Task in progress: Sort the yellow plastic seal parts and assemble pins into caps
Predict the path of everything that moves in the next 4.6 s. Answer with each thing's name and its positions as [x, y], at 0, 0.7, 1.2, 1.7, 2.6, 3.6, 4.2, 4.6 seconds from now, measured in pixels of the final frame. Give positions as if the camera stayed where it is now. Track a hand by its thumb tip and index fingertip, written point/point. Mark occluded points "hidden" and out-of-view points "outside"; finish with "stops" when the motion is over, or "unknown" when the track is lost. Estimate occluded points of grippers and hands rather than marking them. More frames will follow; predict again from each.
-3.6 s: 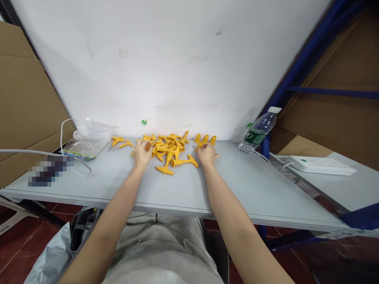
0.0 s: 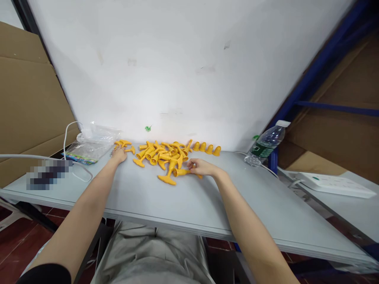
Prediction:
yellow T-handle corkscrew: [195, 171] [193, 152] [172, 138] [162, 141] [154, 135] [145, 143] [134, 146] [135, 148]
yellow plastic cap: [182, 172] [185, 153] hidden hidden [170, 135] [158, 147] [189, 145] [199, 153]
left hand: [124, 152]/[126, 148] [153, 141]/[155, 133] [162, 142]/[173, 131] [158, 145]/[163, 144] [155, 132]/[155, 132] [145, 139]/[143, 143] [131, 143]/[133, 147] unknown
right hand: [191, 172]/[187, 169] [199, 154]/[194, 154] [174, 146]/[171, 149] [170, 150]/[166, 154] [174, 135]/[170, 136] [160, 151]/[159, 145] [188, 147]/[189, 142] [197, 155]/[199, 153]

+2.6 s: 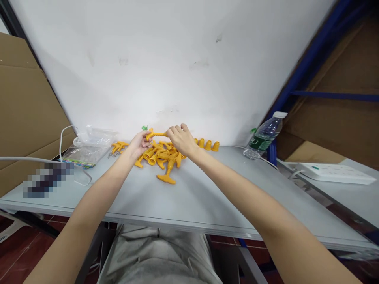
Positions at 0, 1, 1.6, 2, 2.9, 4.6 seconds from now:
yellow T-handle corkscrew: [150, 135] [142, 143] [131, 147] [132, 149] [134, 153] hidden
yellow plastic cap: [166, 134] [155, 147] [187, 142] [197, 150] [196, 147] [196, 147]
left hand: [152, 132]/[151, 132] [142, 139]/[140, 143] [128, 145]/[130, 148] unknown
right hand: [171, 134]/[166, 135] [158, 151]/[156, 145] [186, 145]/[187, 139] [196, 152]/[197, 150] [192, 156]/[191, 153] [192, 157]/[193, 153]

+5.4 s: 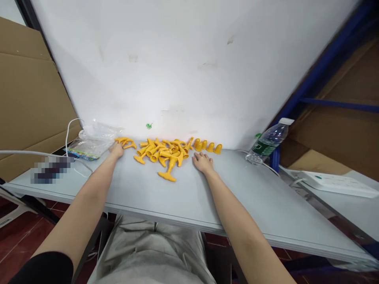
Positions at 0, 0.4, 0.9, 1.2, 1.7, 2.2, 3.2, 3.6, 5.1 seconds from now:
yellow T-handle corkscrew: [167, 175] [167, 175] [167, 175] [169, 176] [163, 148] [163, 150] [162, 150] [164, 148] [161, 145]
yellow plastic cap: [172, 162] [172, 162] [172, 162] [173, 161] [171, 150] [172, 150] [171, 150] [172, 148] [173, 145]

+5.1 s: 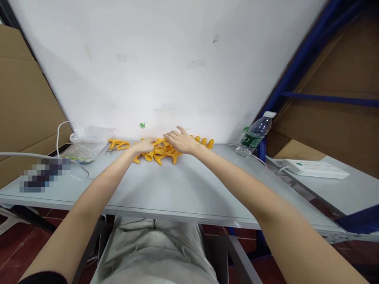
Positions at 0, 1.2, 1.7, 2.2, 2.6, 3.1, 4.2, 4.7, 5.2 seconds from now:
yellow T-handle corkscrew: [155, 144] [156, 151] [150, 147] [150, 147] [145, 144] [142, 144] [121, 148] [119, 145] [119, 145]
yellow plastic cap: [167, 143] [164, 149] [184, 143] [200, 147] [198, 144] [198, 144] [198, 144] [198, 144] hidden
yellow T-handle corkscrew: hidden hidden hidden hidden hidden hidden hidden [174, 144] [163, 135]
yellow plastic cap: hidden hidden hidden hidden hidden hidden hidden [181, 149] [176, 142]
left hand: [154, 150]/[159, 148] [159, 152]/[161, 149] [152, 148]/[154, 145] [151, 148]/[154, 145] [146, 146]/[149, 143] [144, 145]/[146, 141] [123, 153]/[121, 147] [134, 136]/[134, 132] [153, 146]/[153, 134]
right hand: [170, 140]/[164, 138] [163, 151]/[162, 145] [182, 143]/[181, 141] [198, 149]/[200, 147] [197, 152]/[195, 150] [196, 151]/[196, 147] [194, 151]/[194, 148] [176, 148]/[178, 152] [176, 145]/[176, 141]

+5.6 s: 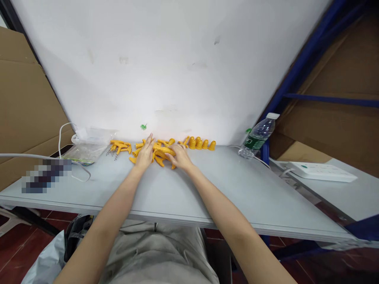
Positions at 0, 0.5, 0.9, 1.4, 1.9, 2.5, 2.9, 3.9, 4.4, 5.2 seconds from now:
yellow T-handle corkscrew: [155, 146] [154, 146] [155, 146] [156, 147] [157, 149] [158, 153] [154, 152] [143, 143] [139, 144] [121, 143]
yellow plastic cap: [169, 151] [167, 149] [168, 149] [169, 147] [170, 147] [170, 149] [166, 150] [206, 147] stops
left hand: [151, 149]/[157, 137] [151, 150]/[157, 139] [152, 151]/[156, 140] [154, 151]/[157, 142] [157, 152]/[160, 147] [158, 156]/[158, 152] [153, 154]/[155, 151] [143, 145]/[144, 143] [141, 147]/[144, 144] [118, 151]/[125, 146]
right hand: [166, 153]/[165, 149] [168, 152]/[167, 149] [169, 151]/[166, 146] [175, 148]/[170, 146] [177, 146]/[172, 145] [175, 149]/[171, 148] [171, 152]/[167, 148] [205, 151]/[204, 149] [200, 151]/[201, 148] [198, 152]/[200, 150]

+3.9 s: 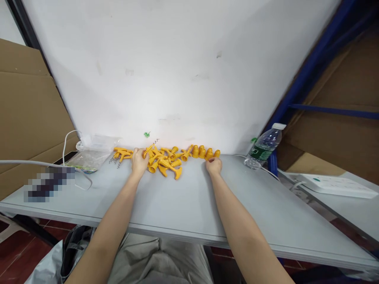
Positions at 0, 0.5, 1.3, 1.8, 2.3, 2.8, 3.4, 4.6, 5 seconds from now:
yellow T-handle corkscrew: [146, 152] [142, 153] [124, 151] [126, 150] [127, 151] [123, 153] stops
yellow T-handle corkscrew: hidden hidden hidden [180, 156] [181, 156] [189, 141] [155, 153] [158, 162] hidden
yellow plastic cap: hidden hidden hidden hidden hidden [193, 153] [166, 156] [172, 158] [223, 159]
left hand: [146, 154]/[147, 151] [144, 156]/[147, 153] [121, 158]/[128, 154] [125, 156]/[128, 154] [127, 160]/[128, 153] [136, 151]/[138, 143] [153, 155]/[155, 147] [160, 164]/[159, 162] unknown
right hand: [209, 160]/[207, 158] [204, 160]/[204, 157] [202, 162]/[204, 159] [186, 161]/[184, 155] [182, 157]/[181, 155] [190, 154]/[189, 151] [170, 157]/[161, 151] [179, 157]/[172, 155] [218, 157]/[222, 157]

